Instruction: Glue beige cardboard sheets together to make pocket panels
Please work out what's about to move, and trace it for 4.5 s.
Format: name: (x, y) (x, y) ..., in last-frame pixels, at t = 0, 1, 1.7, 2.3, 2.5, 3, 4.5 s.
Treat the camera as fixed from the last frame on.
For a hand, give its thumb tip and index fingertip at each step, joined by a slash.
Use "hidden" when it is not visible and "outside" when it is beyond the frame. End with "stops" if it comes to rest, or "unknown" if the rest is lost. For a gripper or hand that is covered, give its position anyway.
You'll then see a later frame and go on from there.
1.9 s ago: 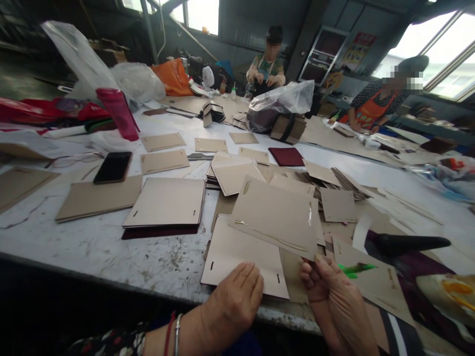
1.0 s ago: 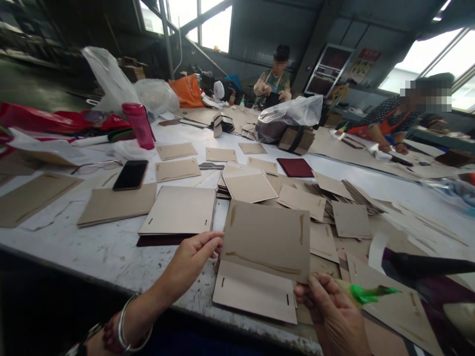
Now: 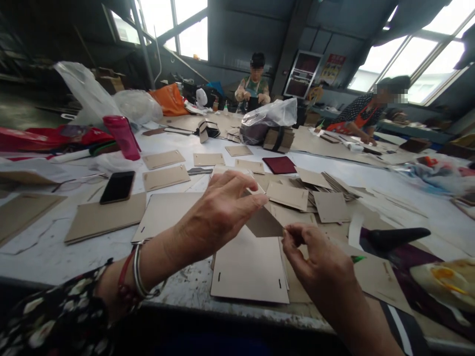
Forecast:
beige cardboard pocket sheet: (263, 220) (268, 226) (256, 235) (249, 251) (249, 258) (250, 263) (248, 267)
left hand: (255, 203)/(267, 202) (263, 234)/(263, 240) (221, 246)/(249, 248) (202, 272)/(232, 265) (202, 273)/(221, 265) (212, 278)/(225, 270) (208, 288)/(220, 277)
right hand: (290, 234)/(286, 234) (279, 245)/(273, 255) (296, 244)/(288, 253) (287, 257)/(294, 273) (290, 274)/(296, 292) (285, 285)/(290, 296) (284, 289)/(288, 302)

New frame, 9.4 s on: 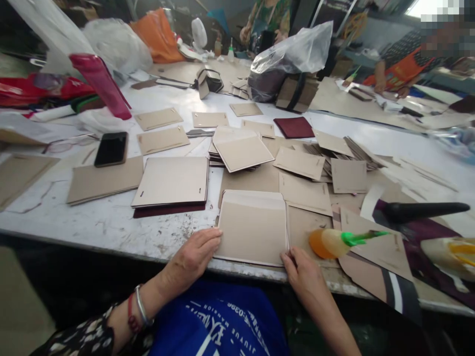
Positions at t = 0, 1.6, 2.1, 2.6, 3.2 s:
beige cardboard pocket sheet: (252, 234) (254, 234) (250, 228) (245, 222) (250, 233)
left hand: (215, 247)/(225, 241) (219, 244)/(238, 235) unknown
right hand: (284, 252)/(288, 264) (282, 248)/(287, 254) unknown

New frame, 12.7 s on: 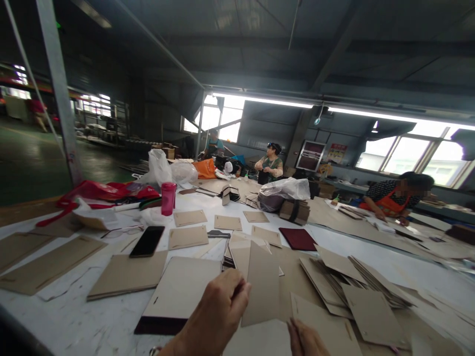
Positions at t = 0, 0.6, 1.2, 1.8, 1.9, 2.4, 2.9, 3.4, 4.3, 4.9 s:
beige cardboard pocket sheet: (261, 285) (265, 305) outside outside outside outside outside outside stops
left hand: (247, 283)/(244, 301) (237, 296)/(231, 318) outside (228, 354)/outside stops

